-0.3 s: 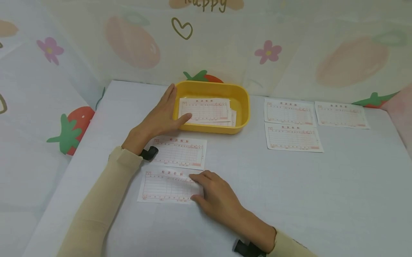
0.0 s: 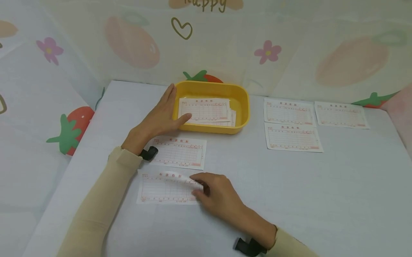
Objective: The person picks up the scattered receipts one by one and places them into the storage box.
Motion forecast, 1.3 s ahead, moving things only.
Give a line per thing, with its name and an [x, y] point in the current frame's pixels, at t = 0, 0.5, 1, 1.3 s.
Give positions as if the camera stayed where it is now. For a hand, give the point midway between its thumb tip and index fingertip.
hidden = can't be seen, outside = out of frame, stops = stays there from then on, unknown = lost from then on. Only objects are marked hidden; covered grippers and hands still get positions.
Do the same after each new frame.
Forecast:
white receipt with red print: [169, 187] [183, 177] [201, 170] [216, 155]
right hand: [190, 182] [203, 169] [224, 159] [239, 145]

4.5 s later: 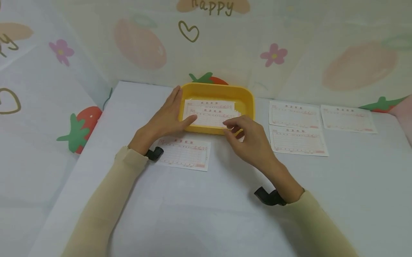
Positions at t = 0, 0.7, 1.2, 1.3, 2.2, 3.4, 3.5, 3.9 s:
white receipt with red print: [183, 153] [183, 153] [183, 153] [183, 153] [181, 152] [201, 153] [206, 152] [228, 138]
right hand: [221, 129] [202, 148] [200, 152] [200, 153] [198, 150] [222, 150] [226, 149] [248, 137]

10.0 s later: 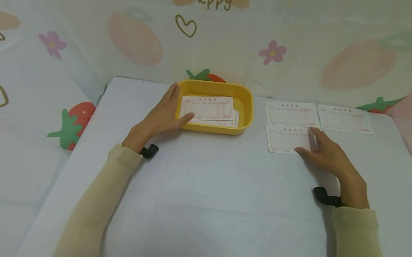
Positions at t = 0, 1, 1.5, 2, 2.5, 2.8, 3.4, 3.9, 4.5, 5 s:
white receipt with red print: [292, 140] [295, 143] [293, 136] [280, 118] [235, 110] [222, 110] [209, 114] stops
right hand: [294, 137] [305, 136] [306, 134] [296, 122] [252, 105] [238, 103] [223, 107] [233, 102] [257, 105] [282, 107]

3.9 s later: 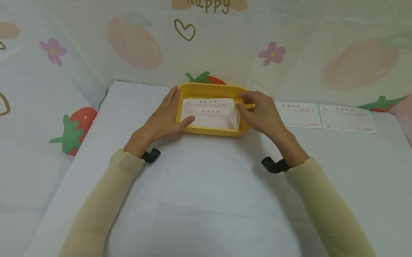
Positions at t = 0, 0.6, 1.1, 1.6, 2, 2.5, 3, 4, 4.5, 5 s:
white receipt with red print: [297, 114] [297, 114] [297, 114] [297, 114] [297, 114] [297, 114] [293, 119] [293, 124] [298, 130] [299, 127]
right hand: [233, 104] [258, 107] [283, 108] [296, 110] [293, 112] [290, 112] [291, 111] [299, 114] [300, 111] [307, 110]

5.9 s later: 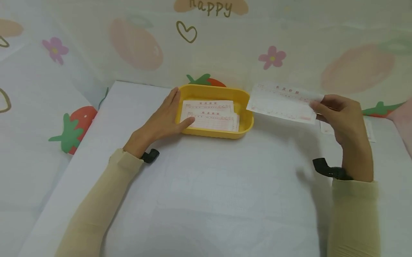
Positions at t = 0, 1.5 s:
white receipt with red print: [285, 102] [214, 112]
right hand: [302, 105] [228, 106]

